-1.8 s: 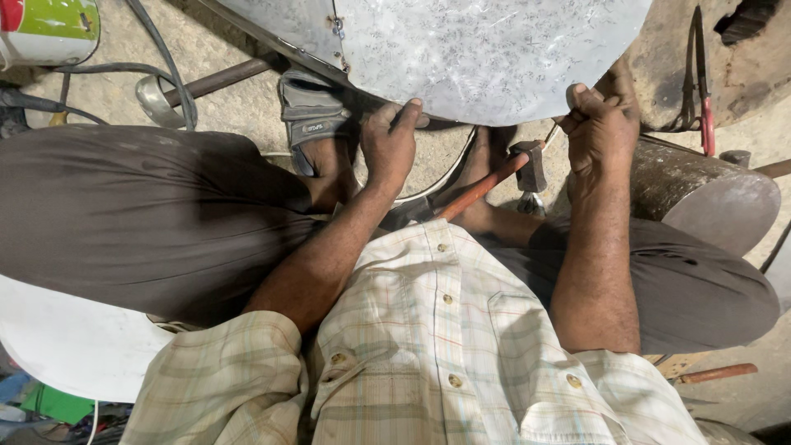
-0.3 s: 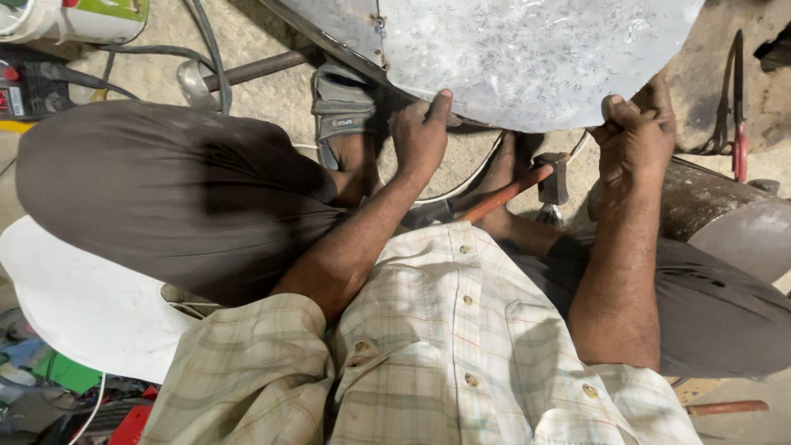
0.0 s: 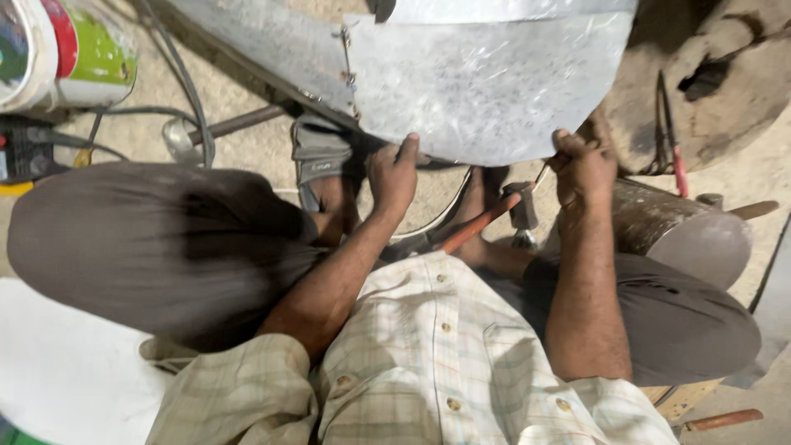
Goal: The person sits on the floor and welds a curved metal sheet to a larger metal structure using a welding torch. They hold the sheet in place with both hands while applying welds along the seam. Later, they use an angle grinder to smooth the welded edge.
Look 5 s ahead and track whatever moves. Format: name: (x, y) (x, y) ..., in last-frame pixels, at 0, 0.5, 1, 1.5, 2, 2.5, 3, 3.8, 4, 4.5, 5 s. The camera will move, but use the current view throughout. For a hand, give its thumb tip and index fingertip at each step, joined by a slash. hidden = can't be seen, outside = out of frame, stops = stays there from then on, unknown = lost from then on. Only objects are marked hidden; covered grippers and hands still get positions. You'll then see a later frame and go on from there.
curved metal sheet panel: (484, 87) (482, 87) (476, 87) (474, 80) (474, 84) (476, 87) (469, 86) stops
right hand: (564, 138)/(595, 106) (560, 135)/(588, 104) (559, 133)/(585, 100) (560, 124)/(584, 95) (562, 128)/(587, 99) (562, 131)/(586, 99) (556, 131)/(579, 101) (558, 135)/(583, 103) (558, 133)/(580, 102) (554, 133)/(575, 103) (553, 135)/(572, 105)

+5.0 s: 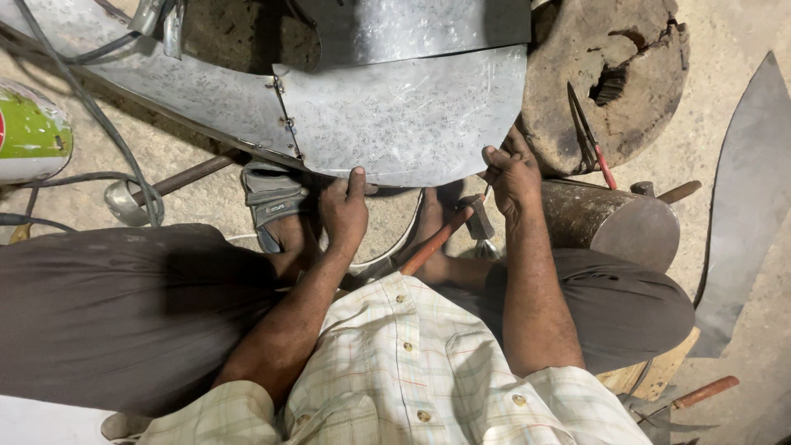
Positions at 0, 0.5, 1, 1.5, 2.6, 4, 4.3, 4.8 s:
curved metal sheet panel: (402, 119) (404, 118) (405, 118) (403, 119) (415, 119) (416, 114) stops
right hand: (489, 150)/(501, 121) (489, 148)/(501, 120) (485, 150)/(508, 124) (488, 150)/(506, 124) (493, 150)/(512, 124) (505, 137)/(521, 111) (507, 140)/(523, 114) (501, 139)/(519, 112)

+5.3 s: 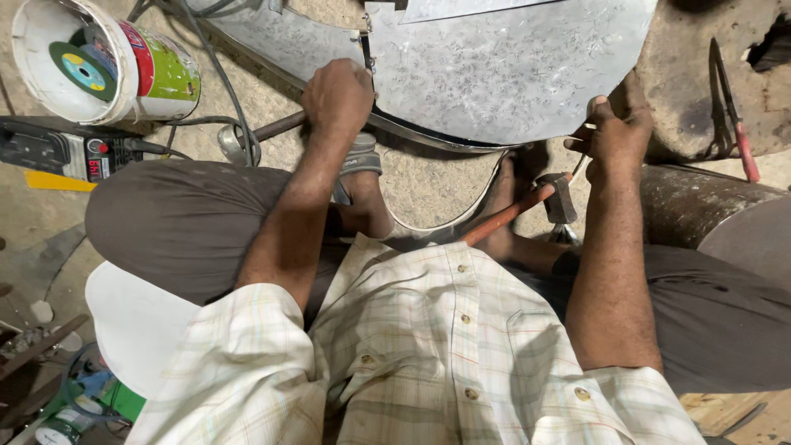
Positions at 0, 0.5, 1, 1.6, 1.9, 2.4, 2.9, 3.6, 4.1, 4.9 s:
left hand: (368, 76)/(361, 83) (449, 148)/(446, 120) unknown
right hand: (603, 102)/(630, 72) (600, 103)/(628, 68) (602, 108)/(631, 74) (607, 105)/(636, 66) (599, 96)/(626, 65) (591, 103)/(602, 79) stops

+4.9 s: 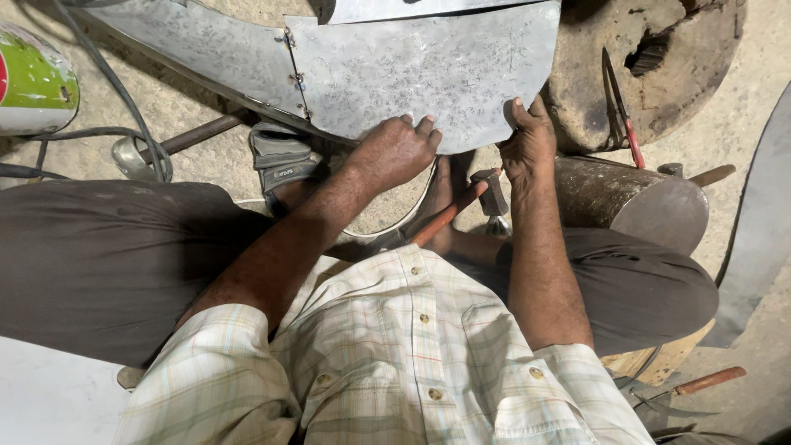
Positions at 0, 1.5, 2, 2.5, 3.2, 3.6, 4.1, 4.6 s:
curved metal sheet panel: (423, 79) (428, 80) (429, 79) (428, 79) (431, 81) (430, 94) stops
left hand: (411, 148)/(421, 132) (354, 133)/(356, 146) (350, 132)/(350, 145) (351, 133)/(350, 148) (354, 137)/(360, 153) (364, 155)/(365, 177) stops
right hand: (515, 100)/(519, 79) (519, 98)/(521, 81) (519, 106)/(522, 93) (519, 111)/(523, 106) (522, 111)/(524, 98) (522, 119)/(522, 112) (524, 123)/(525, 118) (522, 115)/(521, 109)

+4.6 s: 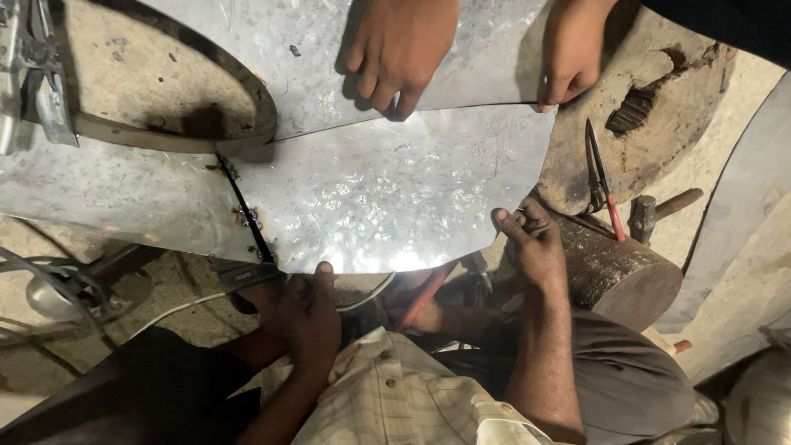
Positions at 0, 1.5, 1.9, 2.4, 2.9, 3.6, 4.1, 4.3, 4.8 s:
curved metal sheet panel: (395, 192) (417, 187) (403, 191) (394, 189) (407, 186) (422, 177) (409, 186) (400, 197) (373, 186)
left hand: (325, 271)/(329, 286) (349, 291)/(351, 280) (333, 280)/(334, 282) (326, 271)/(331, 291) (345, 281)/(349, 274) (331, 257)/(342, 263) (331, 265)/(339, 267) (325, 270)/(333, 267) (328, 261)/(320, 259)
right hand: (499, 214)/(497, 203) (504, 209)/(510, 206) (503, 211)/(507, 209) (497, 210)/(502, 208) (500, 206)/(513, 211) (504, 204)/(516, 208) (501, 204)/(511, 205) (492, 218)/(501, 207) (456, 145)/(449, 96)

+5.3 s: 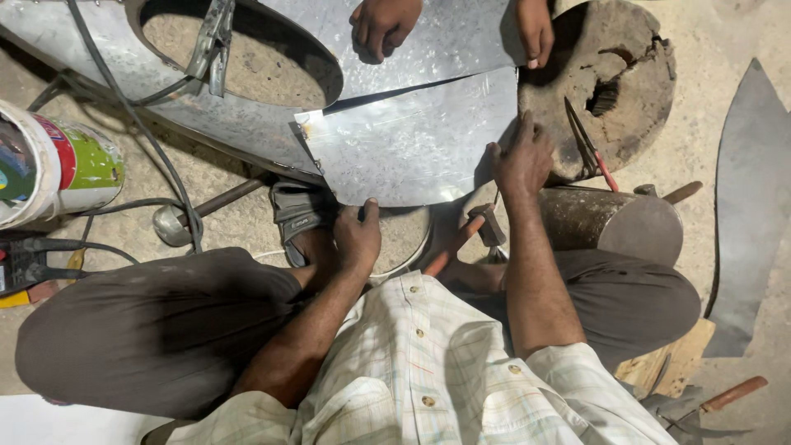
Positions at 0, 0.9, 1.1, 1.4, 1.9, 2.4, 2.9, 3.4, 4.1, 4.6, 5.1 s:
curved metal sheet panel: (414, 140) (353, 192) (339, 196) (316, 208) (251, 248) (234, 350) (316, 377) (528, 211) (628, 244) (624, 240) (608, 252)
blue angle grinder with green disc: hidden hidden hidden hidden hidden hidden hidden (557, 428) (557, 428) (557, 428) (543, 414)
left hand: (373, 200)/(368, 207) (274, 207)/(279, 205) (279, 207)/(282, 206) (267, 208)/(271, 205) (229, 201)/(263, 183) (232, 160)/(300, 150) (275, 155)/(324, 140) (436, 163)/(428, 170) (541, 230)/(537, 233) (543, 212)/(535, 215) (563, 211)/(549, 201)
right hand: (490, 145)/(521, 113) (421, 242)/(428, 224) (401, 266)/(404, 252) (370, 297)/(379, 280) (314, 346)/(306, 281) (308, 360)/(271, 338) (353, 404)/(343, 385) (505, 341)/(508, 325) (553, 276)/(542, 268) (534, 427)/(545, 431) (523, 394)/(517, 392)

